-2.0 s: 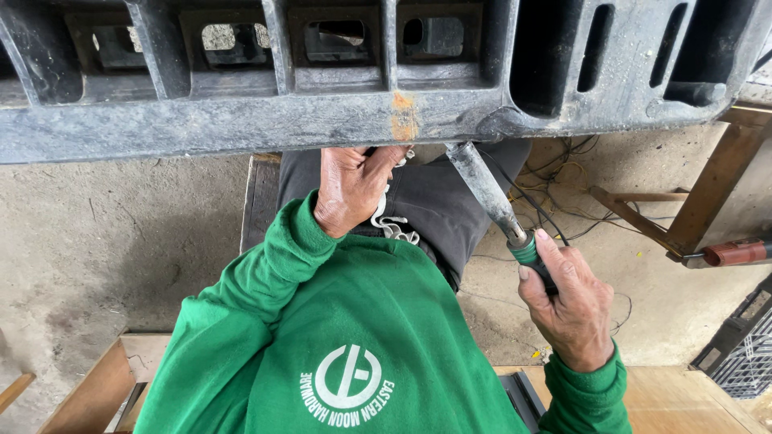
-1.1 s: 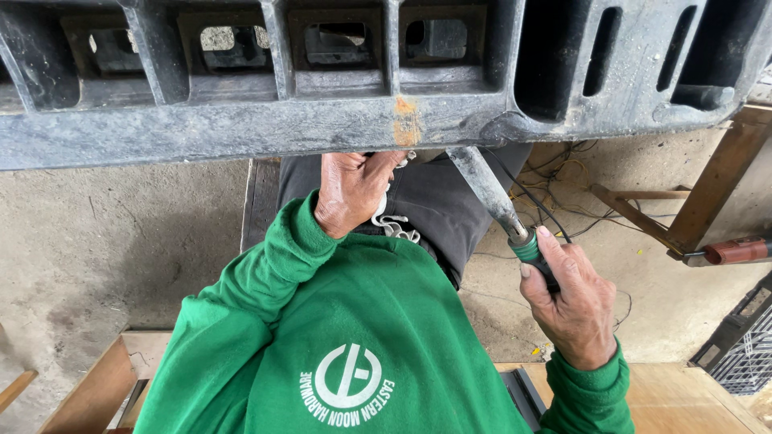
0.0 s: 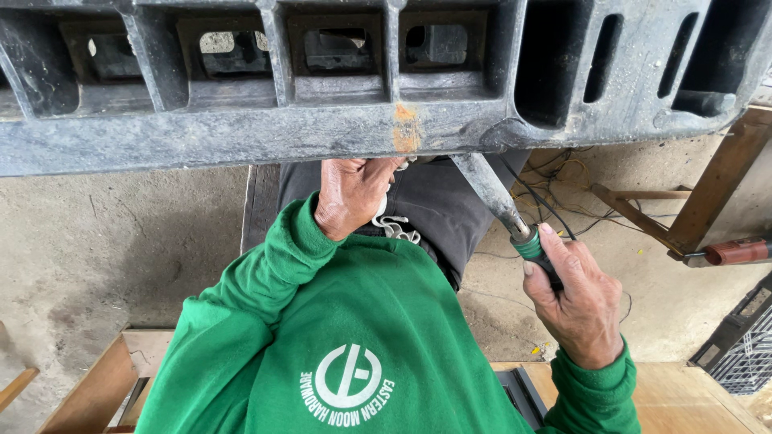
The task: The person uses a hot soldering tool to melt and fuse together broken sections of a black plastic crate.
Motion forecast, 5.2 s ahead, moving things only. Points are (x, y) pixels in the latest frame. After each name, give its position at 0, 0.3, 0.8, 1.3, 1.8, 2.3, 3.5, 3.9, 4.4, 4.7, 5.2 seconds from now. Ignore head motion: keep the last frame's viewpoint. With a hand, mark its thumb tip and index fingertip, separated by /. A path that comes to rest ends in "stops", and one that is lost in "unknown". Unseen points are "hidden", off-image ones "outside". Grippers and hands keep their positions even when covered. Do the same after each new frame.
soldering iron with green handle: (514, 223) (538, 207) (505, 243) (509, 220) (487, 238) outside (761, 208) (594, 263) (520, 259) (494, 268) (455, 259)
dark gray plastic strip: hidden hidden hidden hidden (396, 156) (591, 129) (746, 17) stops
small crumpled gray rag: (405, 163) hidden hidden hidden hidden outside outside (546, 275) (469, 183) (451, 171) (438, 173)
left hand: (402, 152)/(408, 151) (391, 165)/(401, 154) (381, 173)/(394, 146) (376, 176)/(393, 150) (398, 174)/(395, 175) outside outside (523, 293)/(568, 262) (454, 186)/(465, 169) (436, 173)/(441, 159) (406, 174)/(392, 157)
right hand: (529, 261)/(545, 227) (546, 256)/(564, 221) (526, 279)/(540, 251) (529, 258)/(542, 225) (478, 296)/(490, 253) (731, 287)/(724, 224) (728, 287)/(693, 209) (536, 310)/(539, 248) (470, 298)/(481, 248) (451, 308)/(461, 257) (426, 298)/(444, 268)

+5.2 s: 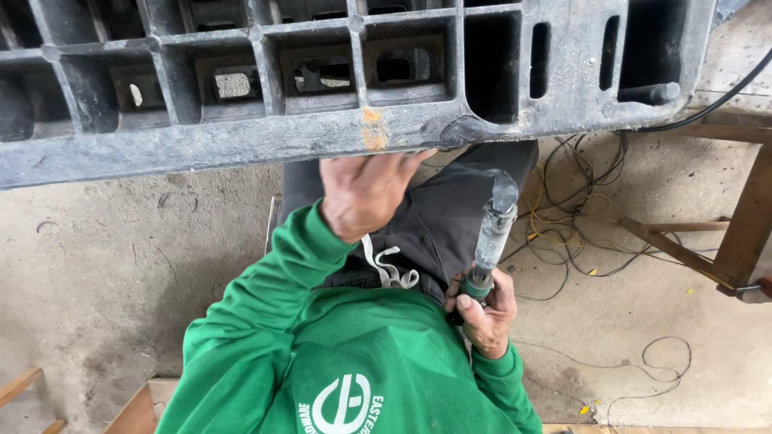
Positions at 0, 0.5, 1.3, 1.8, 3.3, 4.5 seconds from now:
soldering iron with green handle: (486, 257) (483, 232) (530, 216) (532, 217) (496, 217) (499, 206)
left hand: (424, 159)/(409, 142) (435, 160)/(438, 153) (452, 160)/(449, 153) (451, 158)/(461, 139) unknown
right hand: (460, 299)/(476, 268) (488, 278)/(499, 240) (540, 258)/(550, 218) (544, 258)/(556, 218) (508, 264)/(519, 223) (508, 253)/(528, 209)

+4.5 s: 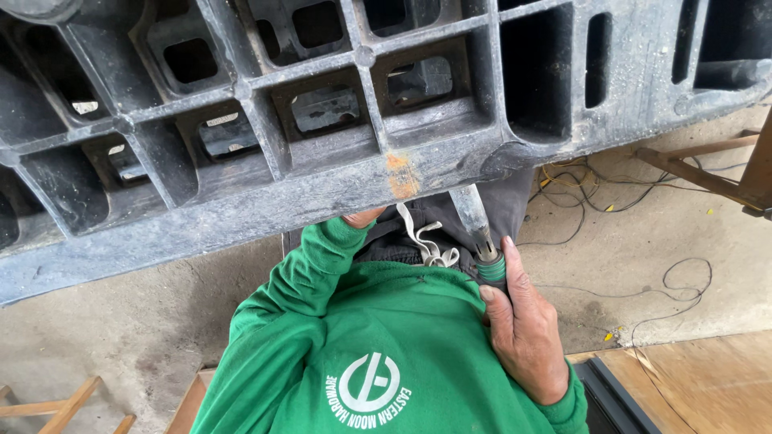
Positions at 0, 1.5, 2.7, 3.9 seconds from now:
soldering iron with green handle: (479, 234) (512, 240) (537, 255) (517, 216)
left hand: (388, 169)/(388, 144) (390, 177)/(389, 149) (436, 199)/(442, 175) (424, 219)/(425, 207)
right hand: (489, 287)/(510, 238) (524, 295)/(544, 237) (534, 304)/(541, 266) (527, 247)/(541, 214)

